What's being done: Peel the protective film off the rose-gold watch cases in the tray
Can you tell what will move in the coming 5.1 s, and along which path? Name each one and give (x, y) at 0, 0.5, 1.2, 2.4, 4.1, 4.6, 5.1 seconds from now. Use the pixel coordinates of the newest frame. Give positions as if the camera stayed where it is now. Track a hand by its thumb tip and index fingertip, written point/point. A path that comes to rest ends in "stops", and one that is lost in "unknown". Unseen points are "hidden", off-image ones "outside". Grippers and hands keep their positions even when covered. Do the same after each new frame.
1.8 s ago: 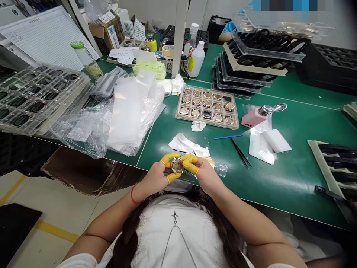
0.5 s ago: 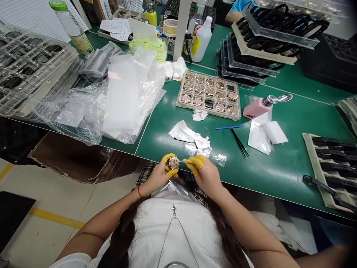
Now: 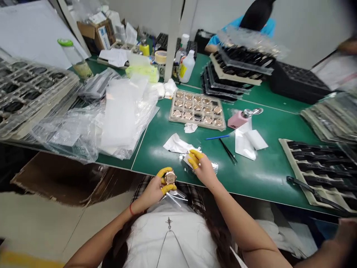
rose-gold watch case: (170, 177) (183, 169) (218, 100) (215, 102) stops
rose-gold watch case: (206, 101) (206, 101) (206, 101) (206, 101) hidden (162, 162) (165, 164)
white wiping cloth: (175, 144) (175, 144) (175, 144) (175, 144) (180, 152) (249, 108) (198, 146)
left hand: (175, 183)/(172, 169) (185, 163)/(186, 153) (175, 147)/(174, 145) (178, 149)/(173, 143) unknown
right hand: (189, 159)/(187, 152) (185, 169)/(184, 151) (224, 93)/(223, 93) (195, 111)/(199, 104) (189, 157)/(186, 154) (256, 110)/(250, 110) (201, 144)/(198, 145)

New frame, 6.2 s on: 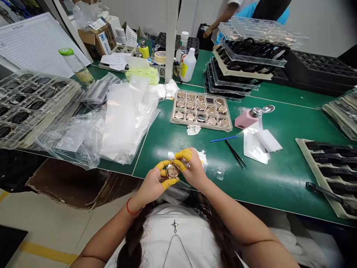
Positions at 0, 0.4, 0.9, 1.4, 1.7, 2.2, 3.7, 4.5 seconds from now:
rose-gold watch case: (172, 171) (171, 172) (168, 165) (167, 164) (169, 168) (175, 176) (171, 182) (212, 106)
left hand: (178, 180)/(174, 164) (176, 181)/(175, 164) (173, 173)/(171, 159) (174, 170)/(170, 157) (176, 175)/(170, 160) (180, 185)/(178, 168) (173, 189)/(172, 178) (177, 165)/(174, 153)
right hand: (177, 158)/(175, 158) (181, 166)/(171, 167) (185, 166)/(181, 164) (178, 177)/(176, 180) (182, 172)/(183, 175) (179, 172)/(180, 175) (181, 186)/(171, 188) (209, 109)/(209, 105)

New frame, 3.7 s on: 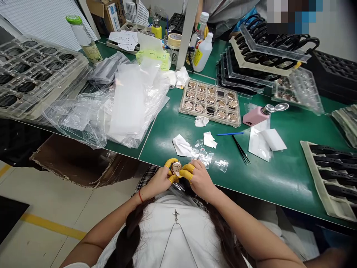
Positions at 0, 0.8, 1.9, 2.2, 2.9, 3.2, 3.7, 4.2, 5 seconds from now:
rose-gold watch case: (176, 168) (225, 97) (222, 92) stops
rose-gold watch case: (211, 91) (211, 91) (186, 150) (185, 158) (183, 161) (183, 161) (174, 149) (177, 158) (183, 163)
small white wipe: (210, 140) (210, 140) (210, 140) (215, 136) (186, 169) (199, 145) (192, 145) stops
left hand: (178, 176)/(177, 165) (185, 151)/(182, 142) (192, 158)/(187, 141) (197, 166)/(192, 152) (191, 173)/(193, 156) (192, 170)/(191, 155) (186, 157)/(179, 142) (183, 167)/(182, 150) (190, 173)/(187, 155)
right hand: (187, 172)/(177, 173) (222, 100)/(222, 96) (189, 145)/(188, 134) (205, 141)/(203, 137) (189, 166)/(182, 166) (196, 152)/(192, 152) (197, 166)/(192, 156) (201, 161)/(196, 162) (193, 163)/(196, 167)

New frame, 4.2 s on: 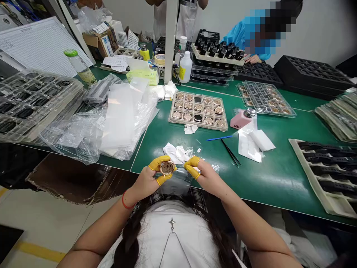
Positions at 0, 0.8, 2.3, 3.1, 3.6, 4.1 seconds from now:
rose-gold watch case: (167, 167) (173, 172) (174, 176) (171, 178) (172, 177) (177, 163)
left hand: (170, 176)/(169, 159) (177, 181)/(176, 164) (179, 184)/(177, 167) (177, 185)/(173, 171) (176, 186)/(173, 171) (180, 171)/(176, 152)
right hand: (188, 168)/(184, 170) (178, 171)/(181, 174) (179, 174)/(183, 177) (190, 172)/(186, 171) (183, 171)/(177, 168) (184, 157)/(181, 149)

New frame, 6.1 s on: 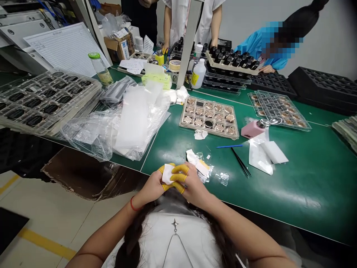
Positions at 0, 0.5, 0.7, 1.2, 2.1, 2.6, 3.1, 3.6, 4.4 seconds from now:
rose-gold watch case: (166, 176) (173, 172) (168, 168) (166, 164) (175, 174) (176, 175) (176, 176) (175, 180) (175, 180)
white wiping cloth: (168, 173) (181, 156) stops
left hand: (177, 183)/(176, 166) (178, 178)/(175, 162) (173, 174)/(171, 160) (174, 170)/(169, 157) (180, 182)/(179, 165) (181, 183)/(180, 167) (181, 184)/(179, 168) (180, 185)/(176, 172) (178, 188)/(176, 173)
right hand: (176, 175)/(173, 175) (183, 162)/(181, 159) (184, 168)/(182, 167) (182, 175)/(181, 179) (180, 172)/(181, 174) (181, 172)/(180, 175) (179, 173)/(180, 176) (200, 169)/(202, 166) (185, 180)/(176, 182)

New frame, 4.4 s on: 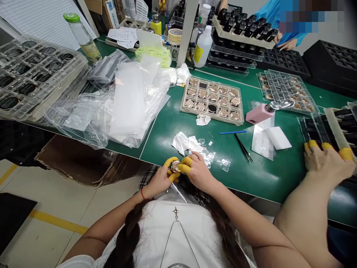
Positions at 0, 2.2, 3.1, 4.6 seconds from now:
rose-gold watch case: (175, 167) (203, 86) stops
rose-gold watch case: (194, 83) hidden (172, 159) (164, 162)
left hand: (179, 175)/(177, 160) (179, 148)/(175, 138) (179, 169)/(175, 153) (167, 169)/(167, 154)

